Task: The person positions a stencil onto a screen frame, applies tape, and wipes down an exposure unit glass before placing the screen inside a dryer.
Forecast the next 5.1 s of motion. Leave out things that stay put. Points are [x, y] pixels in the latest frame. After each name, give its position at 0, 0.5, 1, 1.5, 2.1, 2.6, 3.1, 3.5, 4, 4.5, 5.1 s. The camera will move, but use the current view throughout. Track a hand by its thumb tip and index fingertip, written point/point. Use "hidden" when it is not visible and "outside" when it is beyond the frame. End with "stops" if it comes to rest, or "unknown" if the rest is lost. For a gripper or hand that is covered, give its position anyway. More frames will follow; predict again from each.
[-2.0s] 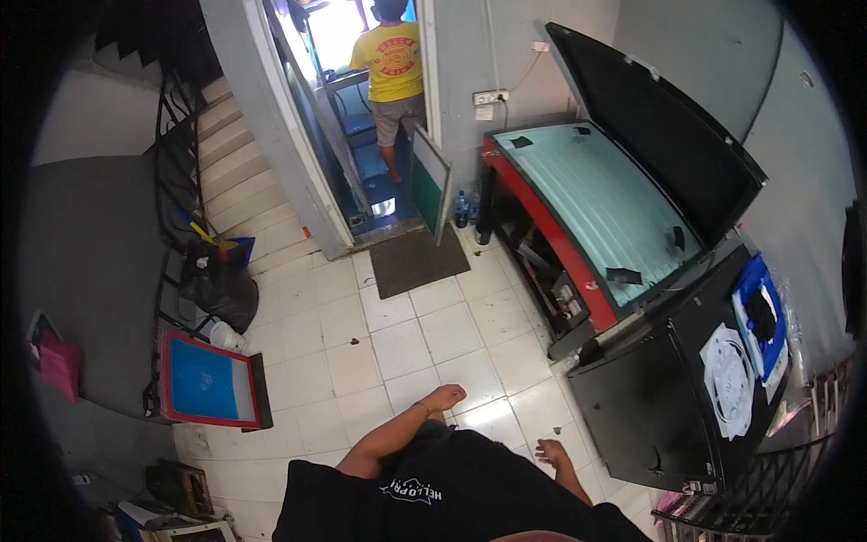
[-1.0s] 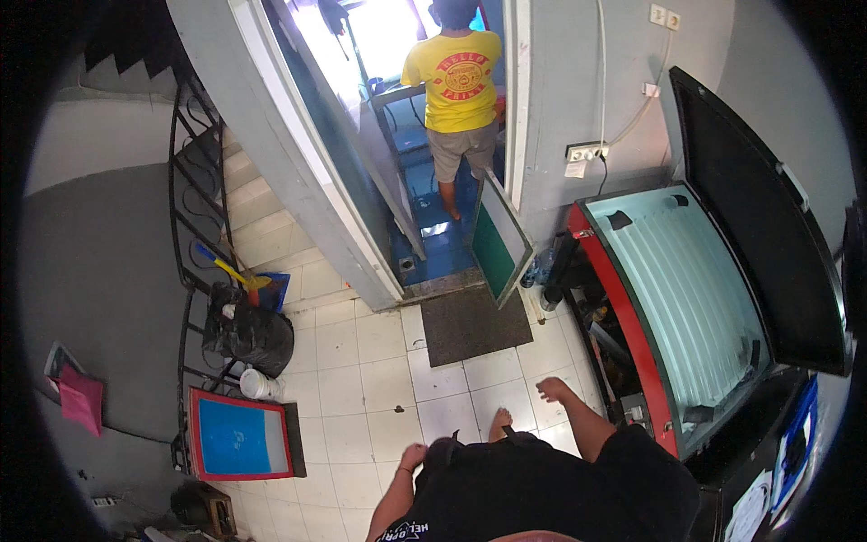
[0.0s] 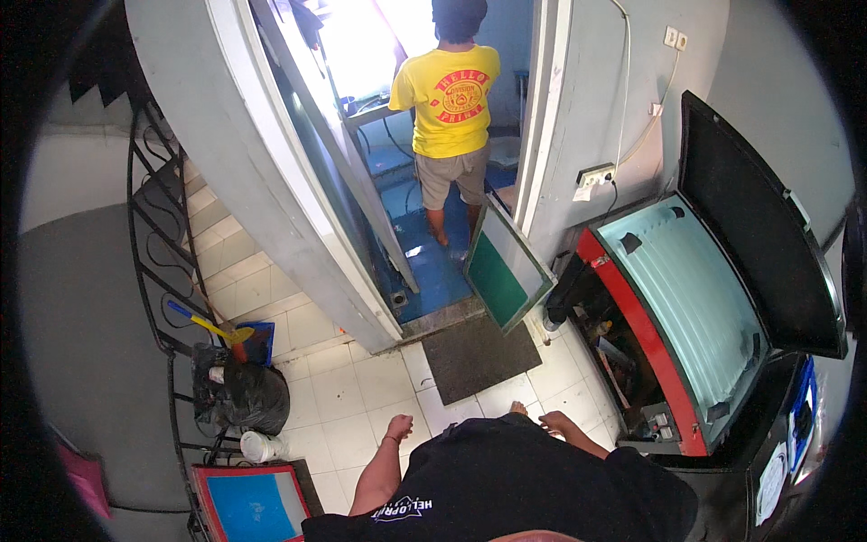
left hand: [417, 414]/[417, 421] [431, 447]/[427, 451] [426, 434]/[426, 441] [427, 448]/[424, 452] stops

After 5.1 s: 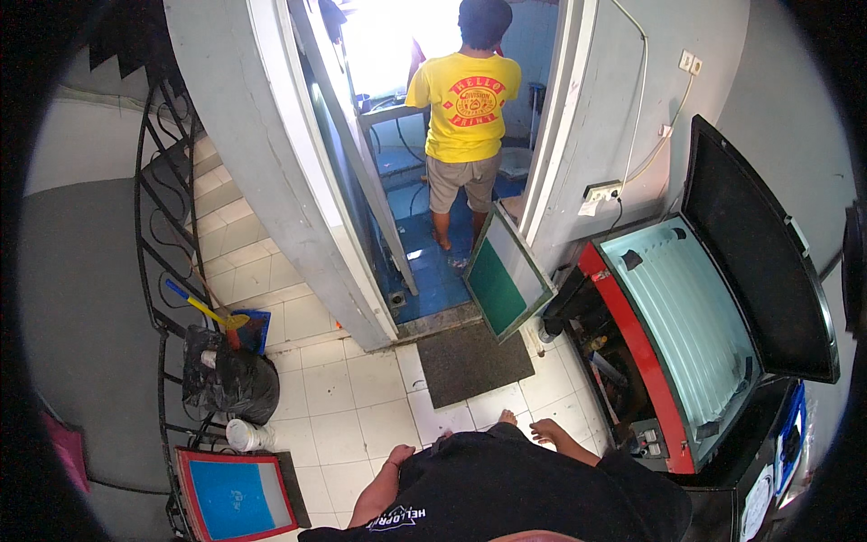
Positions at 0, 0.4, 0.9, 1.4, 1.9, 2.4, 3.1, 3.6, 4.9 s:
right hand: [528, 426]/[530, 431] [530, 427]/[531, 430] [526, 426]/[529, 430] [527, 427]/[529, 430] [528, 428]/[529, 431] [529, 427]/[530, 431] [528, 428]/[529, 431] [527, 428]/[528, 431] [541, 439]/[542, 447]

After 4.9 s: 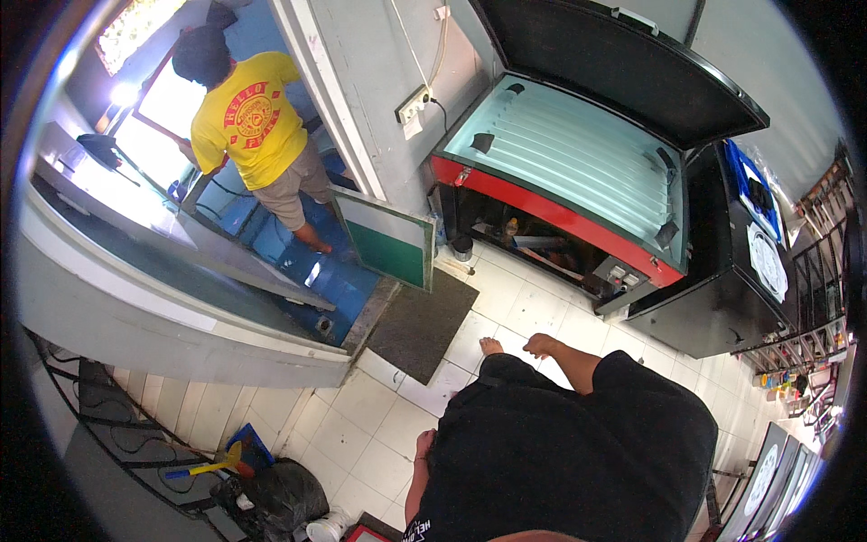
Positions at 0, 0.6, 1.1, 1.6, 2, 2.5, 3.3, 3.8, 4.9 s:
left hand: [434, 426]/[435, 431] [433, 426]/[434, 431] [436, 424]/[436, 428] [488, 419]/[486, 423] [538, 409]/[536, 414] [515, 428]/[514, 432] [449, 419]/[452, 422] [424, 415]/[424, 417] [454, 354]/[462, 362]
right hand: [526, 348]/[533, 354] [522, 347]/[529, 353] [551, 347]/[555, 351] [597, 307]/[595, 310] [604, 287]/[601, 286] [596, 304]/[597, 307] [548, 329]/[551, 329] [535, 188]/[536, 189] [521, 139]/[511, 138]

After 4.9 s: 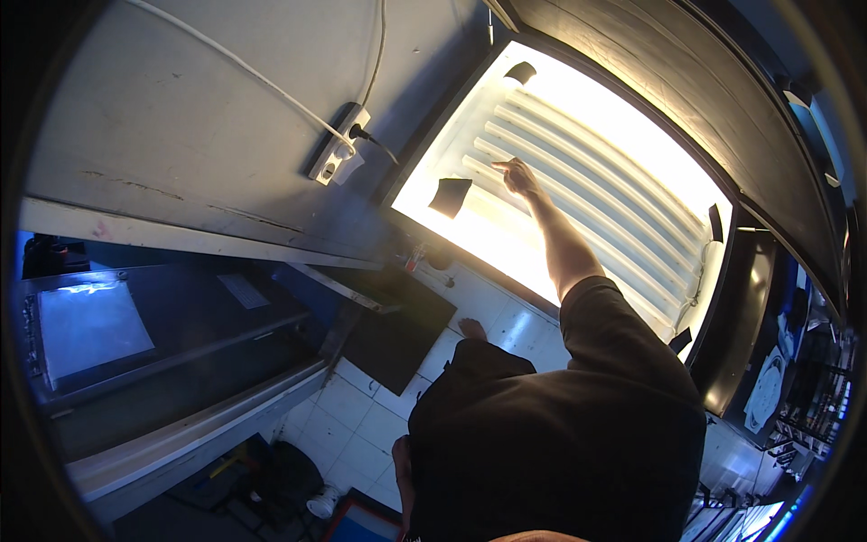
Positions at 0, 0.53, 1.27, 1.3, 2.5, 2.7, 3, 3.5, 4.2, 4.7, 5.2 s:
left hand: [403, 439]/[412, 441] [413, 438]/[414, 436] [424, 445]/[425, 444] [425, 447]/[427, 446] [416, 445]/[419, 448] [418, 447]/[425, 452] [417, 446]/[423, 451] [408, 433]/[413, 436] [402, 437]/[406, 439] [404, 482]/[411, 483] [385, 461]/[393, 461]
right hand: [508, 171]/[493, 164] [435, 206]/[420, 203] [341, 223]/[339, 223] [348, 234]/[345, 233] [510, 203]/[504, 182] [499, 225]/[488, 212] [498, 214]/[502, 193] [491, 274]/[498, 252] [434, 389]/[438, 375] [424, 422]/[432, 410] [441, 412]/[442, 404]

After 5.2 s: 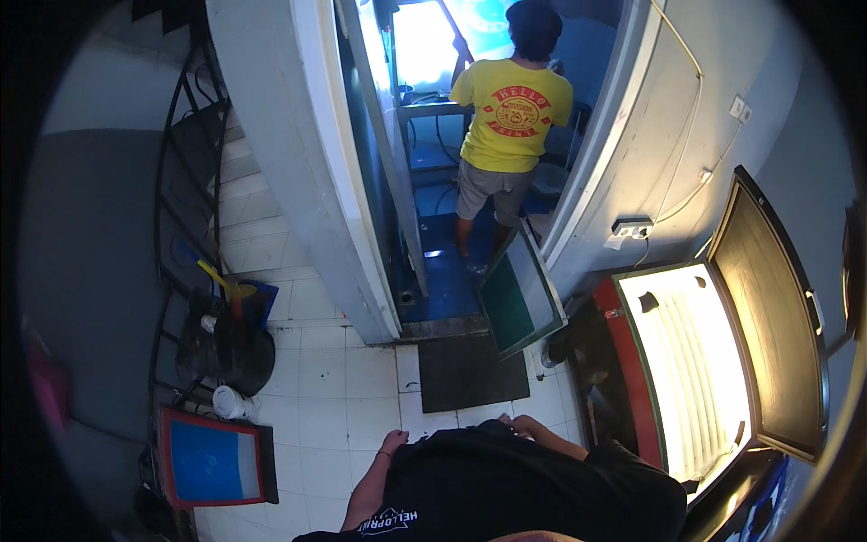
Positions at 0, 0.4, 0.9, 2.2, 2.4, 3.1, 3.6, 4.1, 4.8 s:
left hand: [403, 436]/[401, 443] [396, 464]/[392, 467] [403, 462]/[399, 468] [405, 472]/[402, 473] stops
right hand: [500, 434]/[501, 432] [503, 442]/[501, 434] [505, 429]/[507, 432] [509, 446]/[507, 442] stops

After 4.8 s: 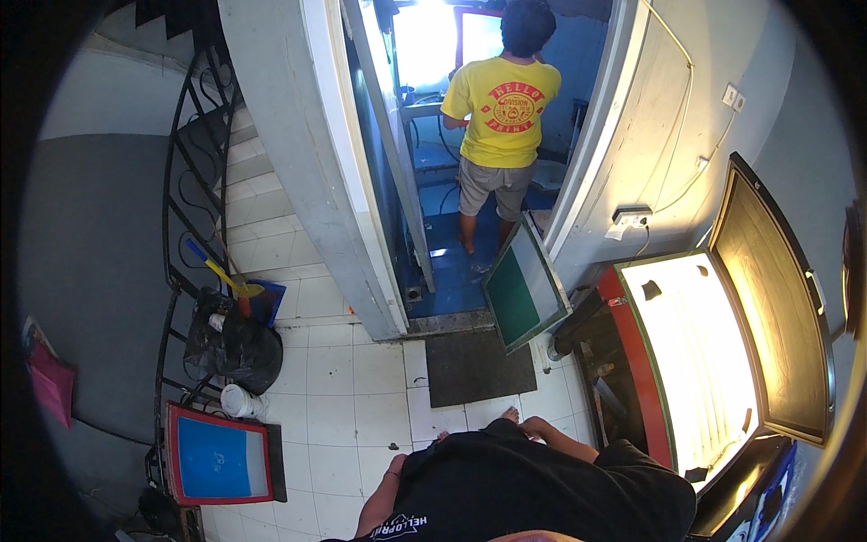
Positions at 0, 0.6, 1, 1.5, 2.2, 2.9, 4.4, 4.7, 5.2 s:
red-framed printing screen with round design: [486, 47] [486, 47] [486, 47] [486, 47] [486, 47] [486, 47] [486, 47] [486, 47] [497, 179]
left hand: [415, 460]/[413, 461] [414, 453]/[412, 458] [416, 452]/[413, 457] [414, 460]/[411, 462] [414, 460]/[411, 461] [417, 457]/[415, 460] [418, 298]/[414, 301] [471, 153]/[464, 151] [461, 159]/[450, 154]
right hand: [516, 430]/[522, 434] [515, 429]/[521, 434] [515, 427]/[520, 432] [516, 430]/[521, 434] [514, 429]/[521, 434] [517, 431]/[524, 435] [533, 410]/[536, 417] [545, 401]/[545, 405] [573, 422]/[571, 427]

